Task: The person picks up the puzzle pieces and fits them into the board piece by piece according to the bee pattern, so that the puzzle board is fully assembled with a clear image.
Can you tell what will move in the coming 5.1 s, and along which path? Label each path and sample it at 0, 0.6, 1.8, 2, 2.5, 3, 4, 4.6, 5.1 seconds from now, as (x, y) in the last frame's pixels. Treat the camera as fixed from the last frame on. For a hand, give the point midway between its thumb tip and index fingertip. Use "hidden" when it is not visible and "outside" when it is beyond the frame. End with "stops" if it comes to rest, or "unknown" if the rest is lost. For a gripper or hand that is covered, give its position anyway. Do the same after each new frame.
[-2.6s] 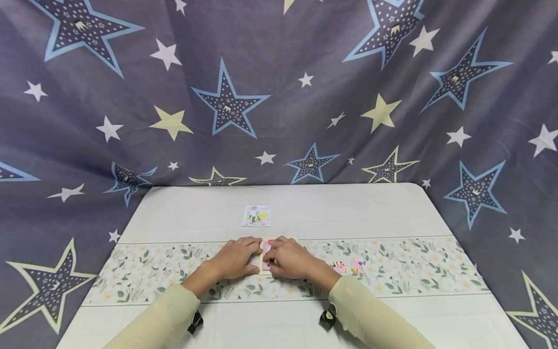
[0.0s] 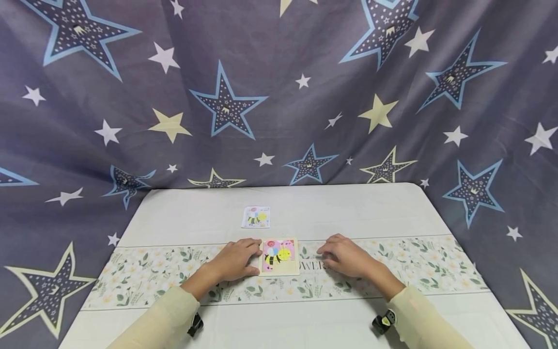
pink puzzle piece with bee stripes: hidden (339, 265) (328, 265) (320, 266) (298, 266) (281, 266) stops
right hand: (315, 256) (328, 264) (319, 264) (311, 264) (292, 262) (276, 263) (273, 268) (284, 260) (308, 255)

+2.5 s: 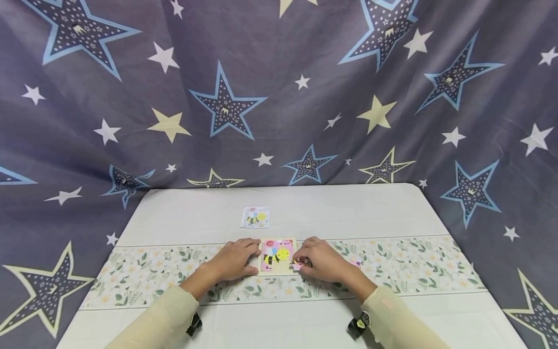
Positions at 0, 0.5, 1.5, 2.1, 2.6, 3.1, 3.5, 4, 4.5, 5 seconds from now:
pink puzzle piece with bee stripes: (296, 266) (280, 266) stops
pink puzzle piece with orange spot: (357, 264) (357, 264) (357, 264) (357, 264) (357, 264) (356, 265) (355, 266) (355, 267) (354, 266) (337, 263)
right hand: (290, 262) (275, 263) (272, 267) (283, 260) (307, 255) (336, 254) (345, 260) (347, 266) (345, 265) (329, 261)

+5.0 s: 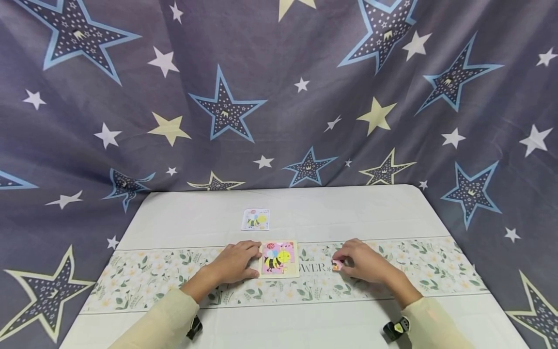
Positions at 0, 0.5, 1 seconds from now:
pink puzzle piece with orange spot: (337, 266) (316, 265) (295, 269)
right hand: (330, 263) (309, 263) (289, 266)

